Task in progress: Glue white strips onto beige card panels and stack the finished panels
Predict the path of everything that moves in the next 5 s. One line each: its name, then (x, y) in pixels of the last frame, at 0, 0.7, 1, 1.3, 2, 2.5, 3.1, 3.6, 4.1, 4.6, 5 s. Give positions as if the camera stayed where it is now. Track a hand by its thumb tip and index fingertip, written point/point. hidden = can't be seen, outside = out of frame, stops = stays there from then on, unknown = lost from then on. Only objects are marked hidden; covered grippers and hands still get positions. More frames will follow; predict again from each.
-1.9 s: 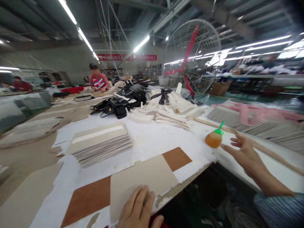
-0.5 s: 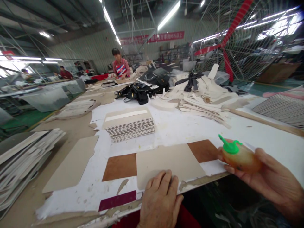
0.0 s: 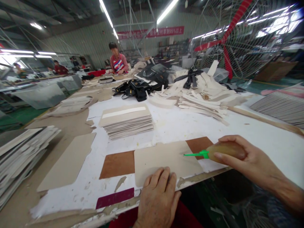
glue bottle with green nozzle: (224, 152) (219, 148) (216, 146) (212, 146) (216, 146) (215, 145) (215, 148) (215, 146) (214, 150) stops
right hand: (213, 153)/(218, 144) (206, 147)/(212, 142) (204, 145)/(208, 142) (200, 147)/(204, 143) (203, 147)/(207, 142) (203, 145)/(207, 140) (203, 148)/(205, 145) (204, 146)/(207, 143) (202, 149)/(205, 147) (204, 147)/(207, 145) (205, 150)/(207, 148)

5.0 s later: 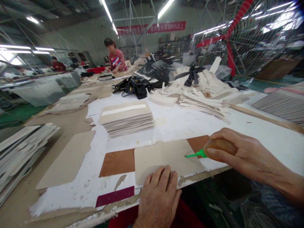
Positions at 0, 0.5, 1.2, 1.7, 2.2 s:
glue bottle with green nozzle: (219, 148) (217, 149) (179, 150) (169, 153) (173, 150)
right hand: (207, 148)/(209, 147) (205, 149)/(208, 147) (169, 151)/(174, 145) (161, 154)/(165, 150) (165, 152)/(168, 148)

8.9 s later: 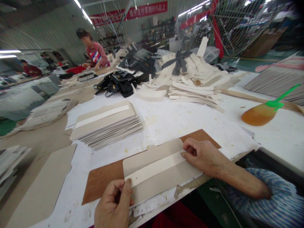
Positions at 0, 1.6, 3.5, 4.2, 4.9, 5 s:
left hand: (131, 177)/(128, 191) (128, 181)/(132, 191) (127, 181)/(130, 177) (179, 206)/(151, 169) (160, 203)/(137, 179) (147, 203)/(133, 184)

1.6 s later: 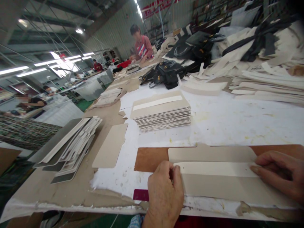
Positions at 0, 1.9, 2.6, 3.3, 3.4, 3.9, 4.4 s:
beige card panel: (216, 171) (216, 171) (216, 171) (216, 171) (216, 171) (212, 172) (203, 147)
white strip: (214, 168) (213, 167) (209, 165) (212, 164) (214, 166) (209, 168) (199, 143)
left hand: (173, 167)/(176, 176) (170, 166)/(173, 163) (232, 219)/(197, 165) (207, 202)/(181, 168) (192, 194)/(177, 170) (169, 184)/(167, 172) unknown

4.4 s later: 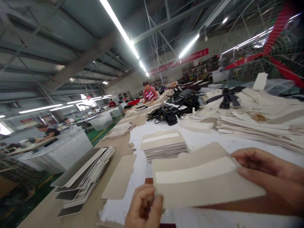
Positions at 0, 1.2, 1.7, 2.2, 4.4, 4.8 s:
beige card panel: (199, 176) (163, 140) stops
white strip: (197, 172) (163, 137) stops
beige card panel: (120, 177) (125, 171) (110, 169) (172, 224) (206, 196) (206, 196)

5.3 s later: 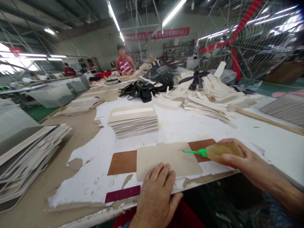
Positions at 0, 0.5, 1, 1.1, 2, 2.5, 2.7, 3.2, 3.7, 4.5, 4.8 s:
glue bottle with green nozzle: (222, 153) (224, 152) (221, 149) (220, 148) (212, 146) (213, 146) (211, 148) (218, 147) (205, 143) (173, 148) (166, 149)
right hand: (217, 152)/(219, 145) (215, 151)/(219, 146) (211, 147)/(215, 145) (209, 146)/(214, 144) (202, 145)/(206, 143) (202, 144)/(207, 143) (201, 147)/(205, 146) (205, 144)/(211, 144) (196, 140)/(200, 139) (165, 148)/(170, 146) (159, 150)/(164, 146)

